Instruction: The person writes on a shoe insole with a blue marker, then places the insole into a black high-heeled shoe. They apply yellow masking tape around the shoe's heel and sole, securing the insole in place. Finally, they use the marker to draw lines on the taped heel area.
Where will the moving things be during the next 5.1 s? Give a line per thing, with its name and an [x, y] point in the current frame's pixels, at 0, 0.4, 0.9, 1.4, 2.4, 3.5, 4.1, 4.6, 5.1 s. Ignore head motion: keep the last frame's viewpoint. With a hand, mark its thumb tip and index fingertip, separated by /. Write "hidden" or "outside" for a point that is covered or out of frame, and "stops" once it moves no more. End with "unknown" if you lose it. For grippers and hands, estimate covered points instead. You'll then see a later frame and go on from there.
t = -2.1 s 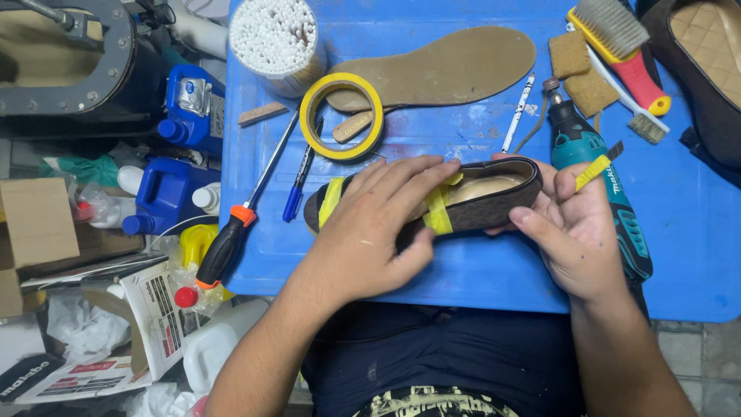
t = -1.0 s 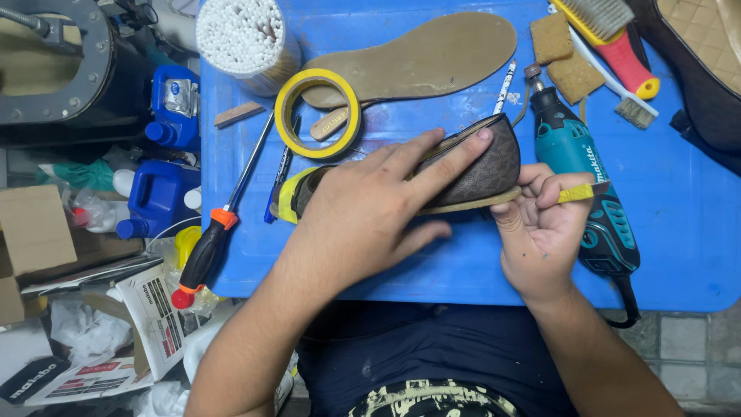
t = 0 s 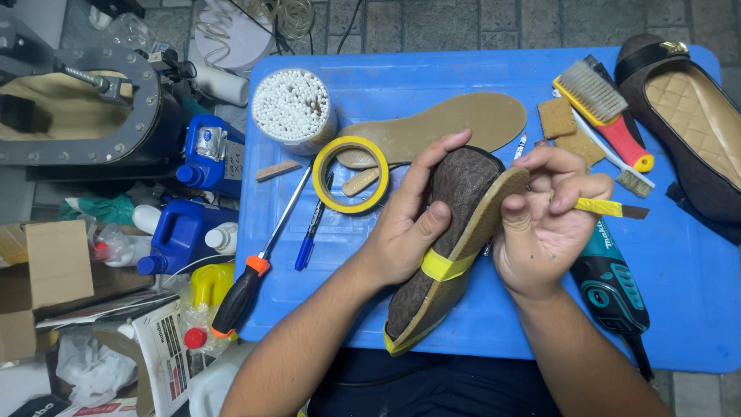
brown shoe with yellow tape and tan sole: [452, 243] [453, 244] [450, 244] [451, 247] [441, 221] [423, 195] [423, 202] stops
small yellow-handled knife: [604, 207] [581, 218] [565, 216] [563, 219] [563, 189] [527, 170] [459, 283] [483, 284] [483, 284]
left hand: [446, 213]/[454, 142] [450, 210]/[453, 143] [456, 206]/[449, 141] [461, 218]/[453, 142] [432, 218]/[426, 104] [346, 282]/[356, 257] [378, 281]/[366, 265] [276, 237]/[267, 229] [309, 242]/[297, 236]
right hand: [507, 198]/[556, 201] [489, 215]/[538, 208] [486, 211]/[529, 203] [486, 222]/[532, 207] [476, 230]/[518, 198] [485, 200]/[518, 179] [483, 274]/[478, 254] [482, 244]/[483, 236] [484, 255]/[481, 246]

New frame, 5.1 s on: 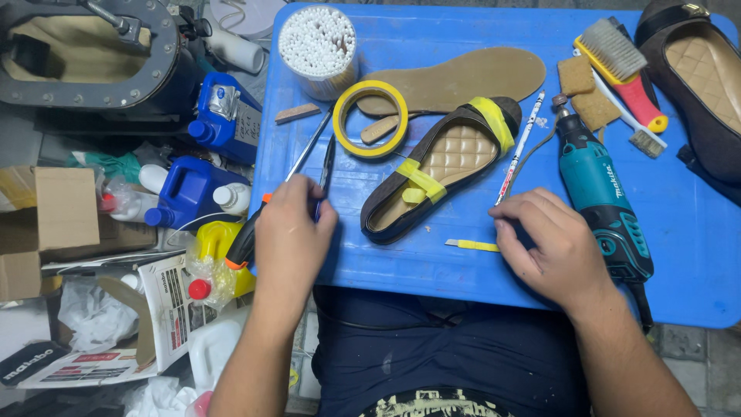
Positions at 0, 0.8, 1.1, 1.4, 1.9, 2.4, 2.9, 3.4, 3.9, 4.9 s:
brown shoe with yellow tape and tan sole: [440, 169] [440, 166] [445, 168] [479, 162] [559, 184] [576, 181] [547, 175] [541, 174] [540, 174] [523, 168]
black marker with blue cap: [325, 174] [471, 244] [445, 231] [524, 229] [640, 238] outside [722, 336] [651, 358] [677, 348] [675, 288]
left hand: [325, 203]/[313, 196] [355, 243]/[397, 195] [367, 249]/[404, 209] [412, 236]/[458, 190] [551, 244]/[606, 175] [572, 247]/[618, 183] [530, 248]/[570, 198] [530, 253]/[565, 202] [526, 252]/[564, 204] [519, 258]/[530, 206]
right hand: [501, 224]/[500, 215] [440, 253]/[457, 238] [428, 239]/[436, 231] [475, 230]/[508, 226] [573, 220]/[626, 220] outside [613, 310]/[626, 282] [551, 298]/[578, 277] [564, 299]/[583, 278] [567, 283]/[567, 264]

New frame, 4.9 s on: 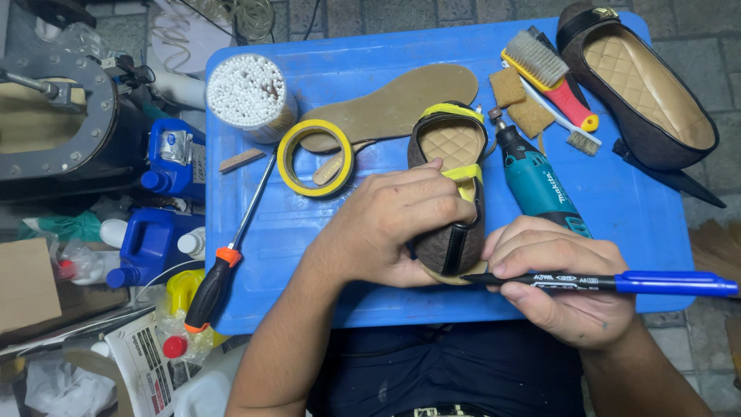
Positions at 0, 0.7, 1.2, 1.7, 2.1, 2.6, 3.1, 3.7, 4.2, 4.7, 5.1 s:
brown shoe with yellow tape and tan sole: [452, 185] [428, 189] [428, 190] [427, 188] [413, 174] [412, 186] [408, 188] [410, 190] [409, 189] [408, 189] [397, 191]
black marker with blue cap: [596, 281] [527, 281] [537, 251] [531, 231] [529, 197] [484, 223] [469, 256] [479, 246] [479, 210] [474, 211] [457, 201]
left hand: [463, 270]/[462, 221] [424, 275]/[417, 240] [426, 273]/[409, 240] [421, 271]/[399, 238] [398, 242]/[375, 180] [395, 267]/[387, 222] [394, 268]/[388, 230] [395, 271]/[391, 236] [394, 267]/[385, 233] [393, 270]/[382, 235] [373, 268]/[366, 236]
right hand: [508, 290]/[504, 271] [448, 292]/[450, 270] [459, 272]/[455, 255] [459, 258]/[455, 242] [478, 221]/[466, 214] [431, 253]/[422, 242] [407, 282]/[404, 261] [416, 269]/[415, 255] [425, 247]/[421, 239] [422, 248]/[419, 242] [408, 238]/[407, 233]

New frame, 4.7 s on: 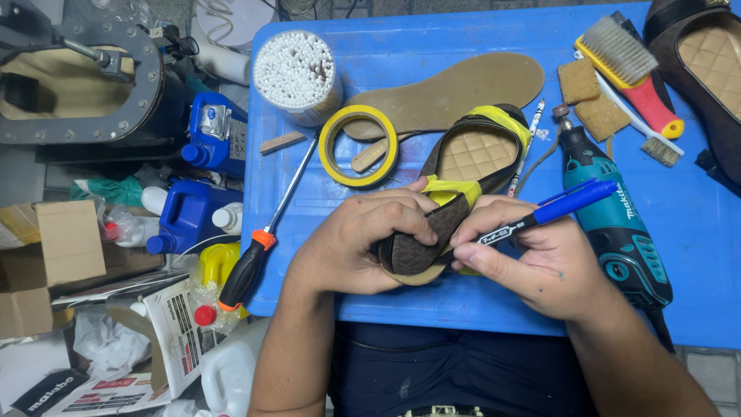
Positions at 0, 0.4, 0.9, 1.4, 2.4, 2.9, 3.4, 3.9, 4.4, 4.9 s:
brown shoe with yellow tape and tan sole: [457, 190] [444, 190] [416, 193] [419, 193] [411, 195] [415, 193] stops
black marker with blue cap: [530, 220] [510, 206] [462, 224] [465, 218] [479, 241] [451, 233] [442, 236] [550, 229] [469, 222] [455, 226]
left hand: [432, 275]/[425, 239] [410, 270]/[406, 237] [380, 266]/[375, 236] [381, 267]/[375, 238] [386, 257]/[356, 220] [385, 249]/[359, 223] [380, 236]/[381, 213] [384, 236]/[376, 212] stops
right hand: [467, 255]/[463, 247] [450, 241]/[450, 235] [417, 246]/[419, 231] [419, 242]/[420, 230] [430, 237]/[436, 221] [407, 237]/[431, 220] [403, 239]/[420, 224] [480, 232]/[453, 215] [424, 238]/[423, 222] [415, 240]/[419, 226]

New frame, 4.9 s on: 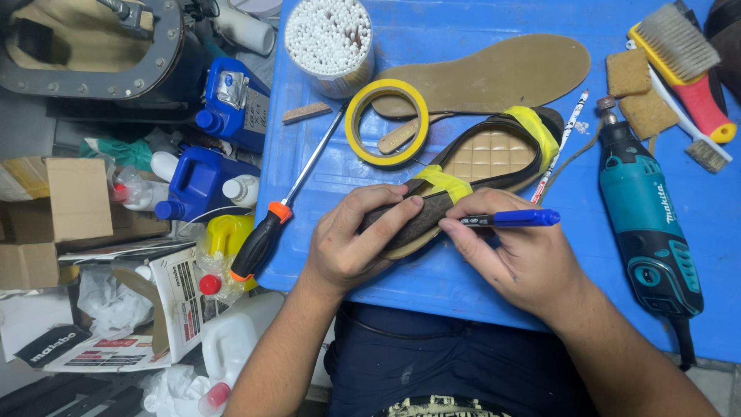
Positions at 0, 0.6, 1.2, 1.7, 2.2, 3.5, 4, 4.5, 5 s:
black marker with blue cap: [496, 220] [584, 172] [563, 184] [586, 225] [602, 239] [586, 265] [513, 257] [512, 254] [509, 250]
left hand: [418, 227]/[416, 199] [421, 228]/[409, 196] [421, 231]/[411, 198] [414, 228]/[392, 188] [389, 248]/[394, 207] [445, 220]/[446, 200] [442, 211]/[445, 200] stops
right hand: [451, 230]/[456, 216] [540, 181]/[525, 177] [527, 192]/[517, 187] [539, 219]/[540, 206] [543, 204]/[537, 192] [556, 256]/[522, 226] [484, 250]/[493, 232] [482, 246]/[487, 228] [478, 243]/[487, 227]

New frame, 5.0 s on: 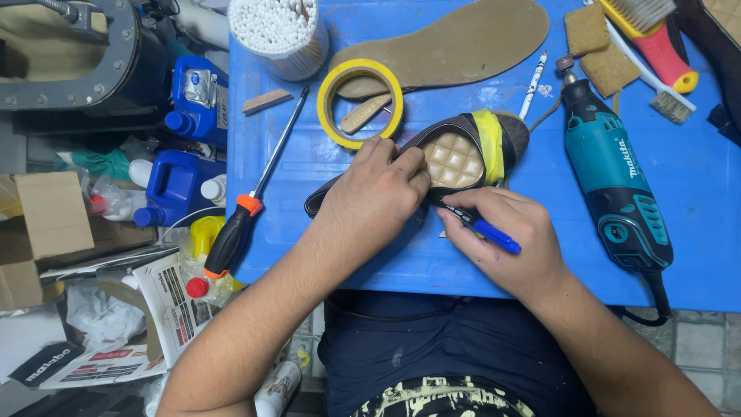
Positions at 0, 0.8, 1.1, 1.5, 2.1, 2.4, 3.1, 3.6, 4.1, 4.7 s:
black marker with blue cap: [477, 225] [477, 218] [476, 224] [492, 232] [501, 229] [492, 236] [532, 226] [485, 239] [515, 221] [571, 206]
left hand: [410, 193]/[416, 179] [409, 192]/[417, 180] [409, 193]/[418, 182] [408, 193]/[416, 183] [409, 194]/[417, 184] [410, 195]/[417, 184] [411, 198]/[418, 183] [410, 195]/[419, 183] [412, 198]/[417, 184] [430, 195]/[437, 182]
right hand: [446, 221]/[453, 203] [448, 216]/[457, 202] [446, 219]/[455, 204] [461, 224]/[470, 210] [472, 219]/[477, 203] [465, 227]/[466, 209] [494, 215]/[496, 201] [463, 225]/[472, 211] [479, 209]/[489, 201] [528, 207]/[525, 196]

